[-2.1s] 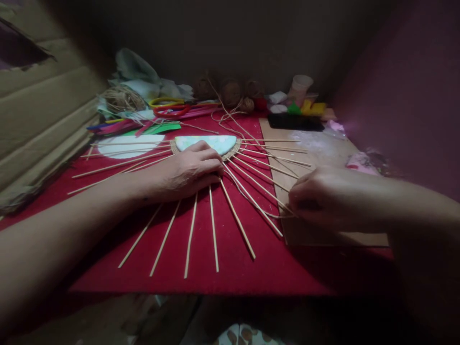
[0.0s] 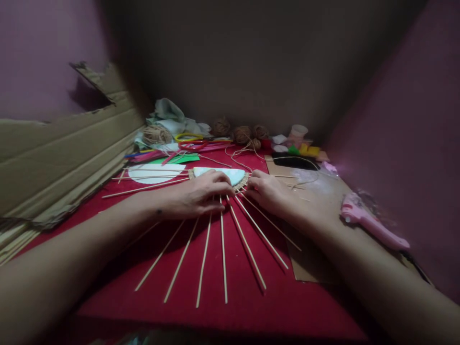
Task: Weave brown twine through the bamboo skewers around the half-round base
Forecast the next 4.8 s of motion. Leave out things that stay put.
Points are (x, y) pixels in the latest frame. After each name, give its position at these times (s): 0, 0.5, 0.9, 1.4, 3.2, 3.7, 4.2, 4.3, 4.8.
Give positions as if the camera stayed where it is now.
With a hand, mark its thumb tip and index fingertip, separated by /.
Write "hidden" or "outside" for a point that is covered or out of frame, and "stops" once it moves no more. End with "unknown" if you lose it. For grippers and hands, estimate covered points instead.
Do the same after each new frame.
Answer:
brown twine strand: (248, 184) (251, 178) (253, 179) (248, 184) (297, 275) (306, 265) (300, 269) (302, 268) (306, 257)
left hand: (227, 204)/(233, 199) (215, 192)/(218, 173) (207, 188)/(213, 169) unknown
right hand: (247, 190)/(246, 193) (252, 180)/(251, 185) (255, 181)/(254, 185) (252, 185)/(250, 190) (312, 279)/(316, 299) (319, 273)/(326, 288) (319, 277)/(304, 280) (319, 277)/(310, 284) (324, 260)/(314, 266)

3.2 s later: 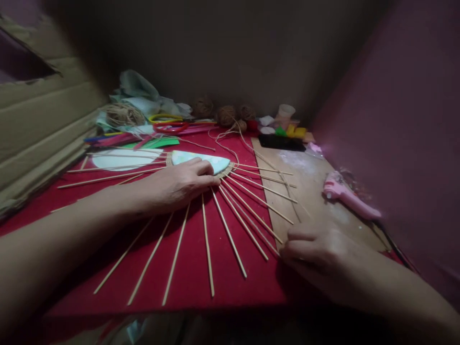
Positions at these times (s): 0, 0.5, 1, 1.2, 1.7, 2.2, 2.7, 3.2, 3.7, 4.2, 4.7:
brown twine strand: (279, 251) (288, 241) (282, 245) (283, 245) (288, 234) (287, 245) (287, 247) (292, 238) (282, 156) (269, 113) (248, 155)
left hand: (211, 184)/(219, 189) (209, 186)/(221, 186) (221, 188)/(223, 195) (225, 189)/(227, 193) (231, 189)/(228, 192) (228, 189)/(227, 191) (227, 188)/(226, 191) (226, 187)/(225, 191) (227, 186)/(226, 189) (221, 186)/(222, 180) (223, 186)/(222, 181)
right hand: (293, 254)/(295, 271) (299, 248)/(306, 260) (299, 251)/(285, 255) (299, 251)/(291, 258) (304, 235)/(295, 242) (304, 246)/(293, 254) (305, 249)/(297, 259) (307, 236)/(303, 245) (294, 150)/(288, 154) (276, 101)/(279, 106) (255, 151)/(247, 149)

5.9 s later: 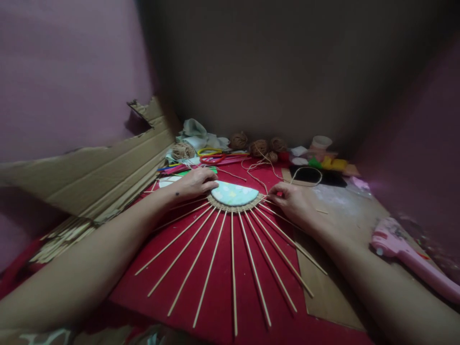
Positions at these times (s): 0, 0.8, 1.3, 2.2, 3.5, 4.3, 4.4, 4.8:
brown twine strand: (268, 195) (267, 196) (268, 196) (273, 193) (261, 186) (265, 192) (268, 188) (264, 196)
left hand: (218, 184)/(216, 185) (215, 202)/(220, 183) (216, 202)/(221, 182) (224, 168)/(220, 175) (258, 181)/(261, 186) (261, 186)/(267, 187) (255, 178)/(259, 180) (252, 195)/(254, 196)
right hand: (269, 196)/(269, 199) (269, 194)/(270, 199) (270, 194)/(271, 198) (277, 191)/(274, 193) (265, 189)/(266, 188) (268, 189)/(270, 193) (272, 185)/(275, 189) (267, 195)/(265, 197)

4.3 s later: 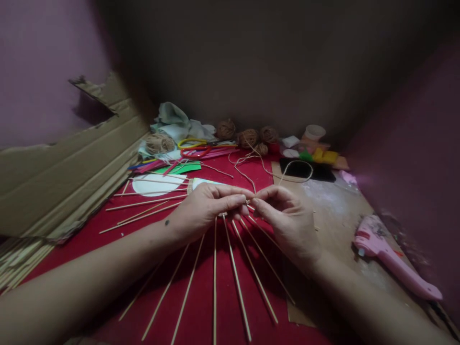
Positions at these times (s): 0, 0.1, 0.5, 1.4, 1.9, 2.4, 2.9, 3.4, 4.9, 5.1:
brown twine strand: (250, 201) (254, 197) (251, 197) (270, 207) (315, 261) (319, 249) (318, 224) (287, 159) (258, 188) (272, 186)
left hand: (246, 196)/(253, 194) (240, 186)/(245, 186) (237, 199)/(240, 199) (238, 211)/(248, 207) (238, 209)/(245, 208) (237, 209)/(245, 208) (237, 209)/(245, 208) (238, 210)/(248, 208) (249, 204)/(252, 197) (249, 201)/(248, 199)
right hand: (253, 199)/(256, 203) (258, 194)/(261, 198) (255, 196)/(252, 197) (273, 207)/(273, 214) (325, 260)/(321, 272) (329, 250)/(333, 262) (326, 222)/(326, 229) (295, 155)/(292, 156) (261, 187)/(261, 192) (277, 185)/(276, 191)

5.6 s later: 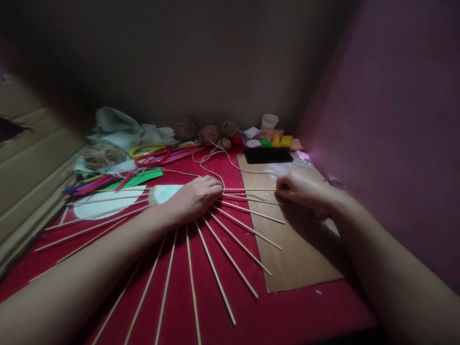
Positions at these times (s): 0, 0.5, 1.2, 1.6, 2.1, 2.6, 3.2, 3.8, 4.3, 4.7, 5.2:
half-round base with bamboo skewers: (184, 197) (185, 198) (183, 197) (181, 197) (184, 200) (184, 202) (182, 202) (183, 203) (183, 203) (186, 204) (187, 208)
brown twine strand: (275, 199) (263, 197) (277, 193) (280, 187) (250, 145) (230, 173) (226, 185) (222, 194) (219, 197) (227, 198) (242, 211)
left hand: (219, 193)/(220, 201) (220, 194)/(217, 202) (220, 192)/(219, 197) (220, 192)/(219, 197) (225, 196)/(227, 182) (222, 182)/(223, 189) (227, 181)/(228, 186) (222, 203)/(222, 206) (219, 208)/(215, 212) (229, 208)/(228, 208) (252, 252)/(263, 252)
right hand: (280, 191)/(282, 196) (272, 196)/(269, 202) (281, 192)/(282, 194) (286, 185)/(284, 189) (256, 140)/(252, 142) (240, 162)/(232, 156) (227, 193)/(226, 195) (228, 196)/(220, 202) (233, 195)/(221, 200) (241, 195)/(226, 202) (240, 204)/(234, 208)

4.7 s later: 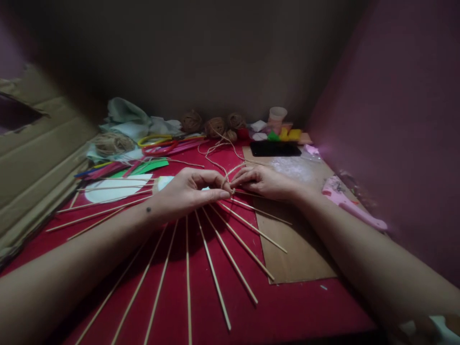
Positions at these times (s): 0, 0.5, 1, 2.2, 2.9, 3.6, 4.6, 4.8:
brown twine strand: (230, 187) (244, 200) (251, 187) (269, 206) (274, 210) (279, 211) (276, 206) (275, 206)
left hand: (231, 195)/(230, 196) (253, 239)/(265, 241) (245, 213)/(266, 203) (237, 184)/(238, 187) (242, 186)/(238, 188) (243, 186)/(237, 189) (240, 183)/(236, 186) (240, 184)/(236, 186)
right hand: (244, 186)/(228, 192) (243, 194)/(236, 198) (251, 199)/(241, 200) (289, 204)/(289, 209) (301, 212)/(300, 218) (307, 210)/(299, 214) (300, 206)/(288, 208) (301, 209)/(287, 210)

